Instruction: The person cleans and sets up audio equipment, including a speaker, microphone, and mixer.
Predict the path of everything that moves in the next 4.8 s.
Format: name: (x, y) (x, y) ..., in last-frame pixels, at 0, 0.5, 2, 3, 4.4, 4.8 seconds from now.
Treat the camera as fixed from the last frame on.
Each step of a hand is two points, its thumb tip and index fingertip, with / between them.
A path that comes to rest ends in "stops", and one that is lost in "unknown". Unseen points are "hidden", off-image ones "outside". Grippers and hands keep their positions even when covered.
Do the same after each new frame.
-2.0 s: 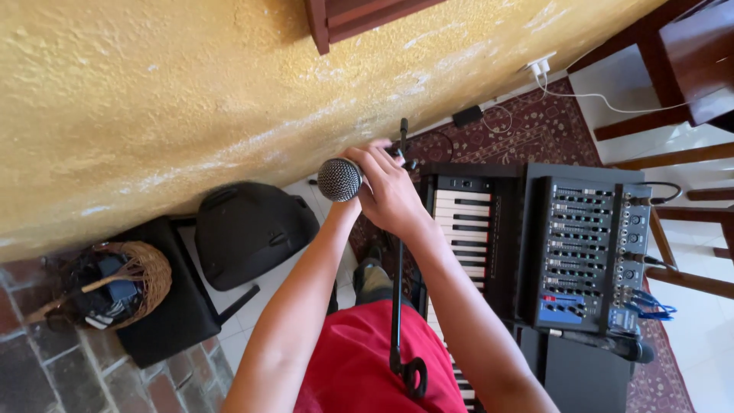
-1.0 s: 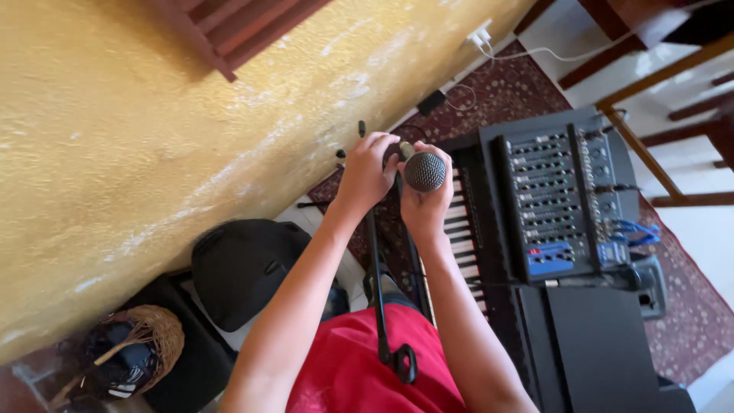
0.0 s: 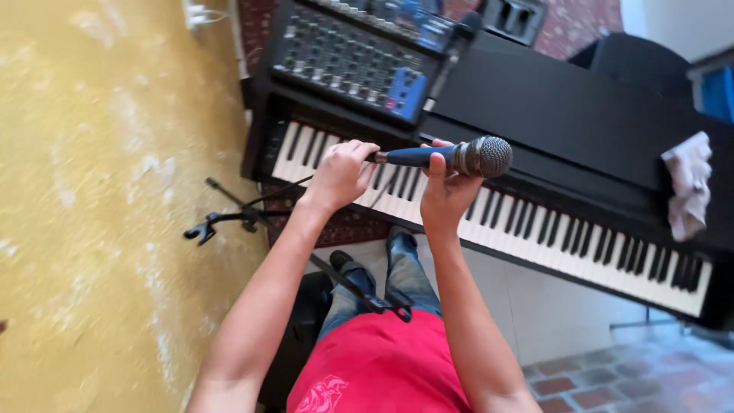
blue microphone with silver grille: (445, 157) (511, 106) (471, 62) (471, 79) stops
black microphone cable: (292, 185) (328, 176) (346, 188) (344, 182) hidden hidden
left hand: (371, 165)/(375, 148) (437, 138)/(445, 125) (451, 90)/(448, 83) (455, 108)/(455, 99) outside outside
right hand: (435, 158)/(461, 147) (519, 95)/(531, 91) (455, 72)/(489, 58) (471, 99)/(495, 72) outside outside

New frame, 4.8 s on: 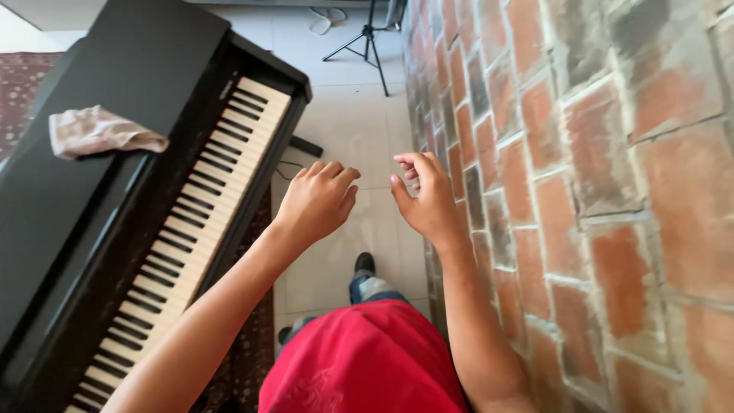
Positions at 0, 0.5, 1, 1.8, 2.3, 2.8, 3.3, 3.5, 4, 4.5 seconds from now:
left hand: (354, 190)/(355, 178) (338, 127)/(335, 113) (242, 68)/(231, 51) (191, 231)/(175, 238) outside outside outside outside outside outside
right hand: (394, 179)/(398, 158) (396, 116)/(397, 100) (304, 56)/(298, 43) (184, 152)/(169, 154) (193, 355)/(179, 368) outside outside outside outside outside

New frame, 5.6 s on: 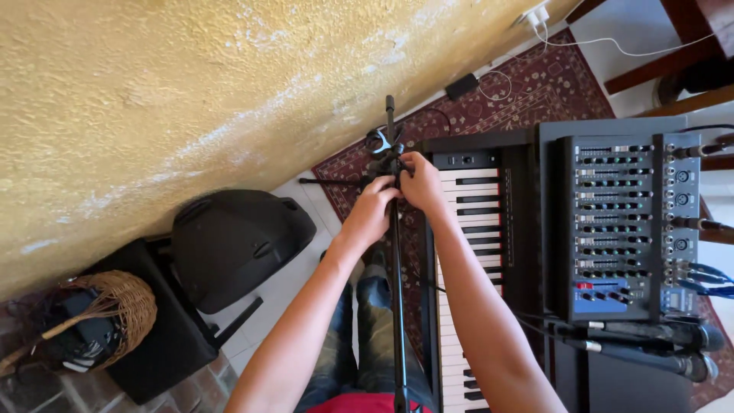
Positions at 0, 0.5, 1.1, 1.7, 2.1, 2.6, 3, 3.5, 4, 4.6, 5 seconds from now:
black microphone cable: (443, 290) (443, 289) (443, 289) (441, 288) (445, 291) (445, 290) (421, 188) (455, 243) (463, 273) stops
left hand: (394, 207)/(401, 193) (399, 216)/(397, 196) (383, 205)/(398, 193) (395, 174)/(386, 154) (397, 167)/(388, 153) (396, 171)/(391, 155) (401, 213)/(400, 197) (453, 257)/(457, 244) (482, 373)/(494, 352) outside outside
right hand: (407, 170)/(405, 156) (413, 163)/(405, 157) (407, 160)/(407, 152) (402, 156)/(407, 158) (403, 157)/(408, 160) (403, 164)/(407, 157) (425, 199)/(431, 185) (474, 249)/(481, 238) (524, 406)/(536, 395) outside outside

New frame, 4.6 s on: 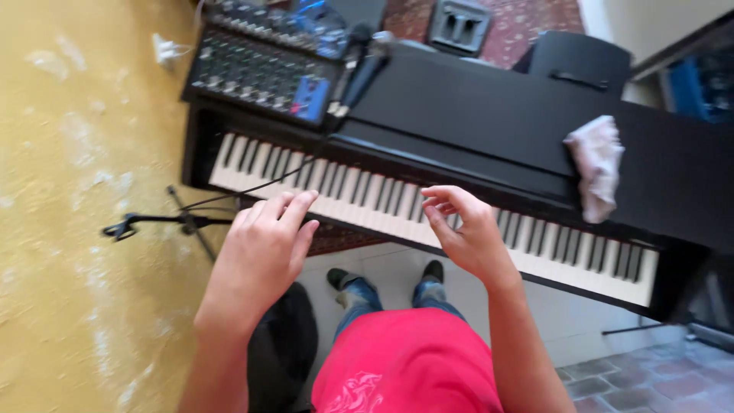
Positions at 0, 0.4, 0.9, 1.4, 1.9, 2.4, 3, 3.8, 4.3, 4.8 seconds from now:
left hand: (313, 225)/(310, 195) (527, 239)/(527, 208) (726, 298)/outside outside outside outside outside outside outside outside
right hand: (429, 210)/(426, 192) (597, 236)/(598, 217) outside outside outside outside outside outside outside outside

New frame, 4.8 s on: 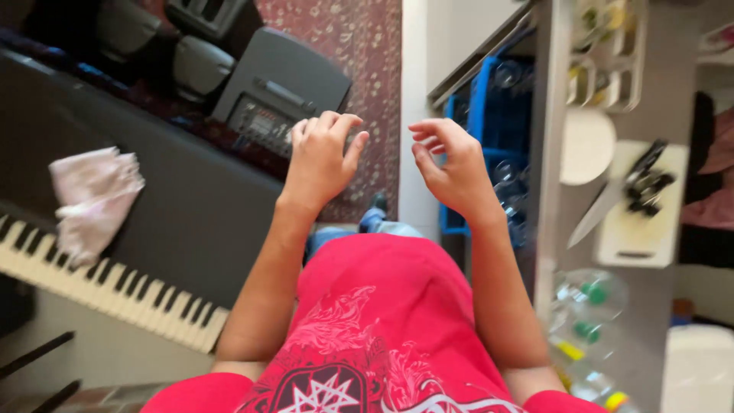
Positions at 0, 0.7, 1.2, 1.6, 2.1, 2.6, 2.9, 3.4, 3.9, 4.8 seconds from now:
left hand: (363, 136)/(356, 125) outside outside outside outside outside outside outside outside outside
right hand: (416, 147)/(415, 129) outside outside outside outside outside outside outside outside outside

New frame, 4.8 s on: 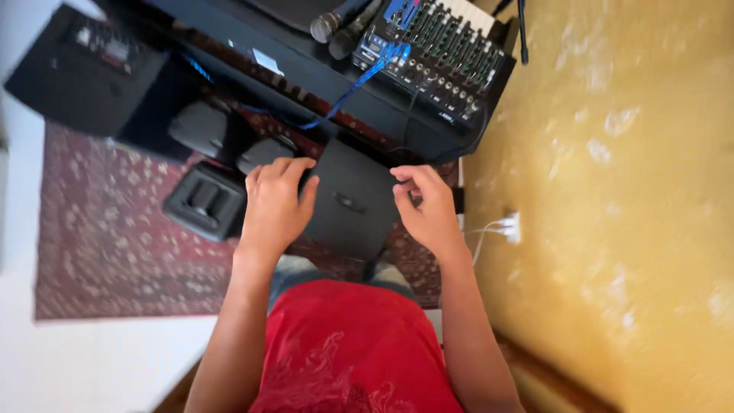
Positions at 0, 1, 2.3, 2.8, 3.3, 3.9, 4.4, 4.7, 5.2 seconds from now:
blue audio cable: (361, 80) (361, 80) (361, 80) (361, 80) (374, 73) (375, 71) (372, 75) (373, 77) (381, 73)
left hand: (315, 179)/(311, 162) (394, 143)/(384, 129) (424, 64)/(417, 56) (402, 54)/(398, 52) (385, 50)/(383, 51) (389, 46)/(383, 48) (381, 51)/(378, 57) (386, 52)/(382, 55) (403, 54)/(399, 53)
right hand: (399, 184)/(397, 170) (439, 127)/(428, 116) (461, 34)/(455, 24) (420, 38)/(412, 32) (391, 44)/(385, 41) (396, 41)/(394, 37) (390, 33)/(386, 31) (400, 35)/(392, 31) (407, 50)/(399, 45)

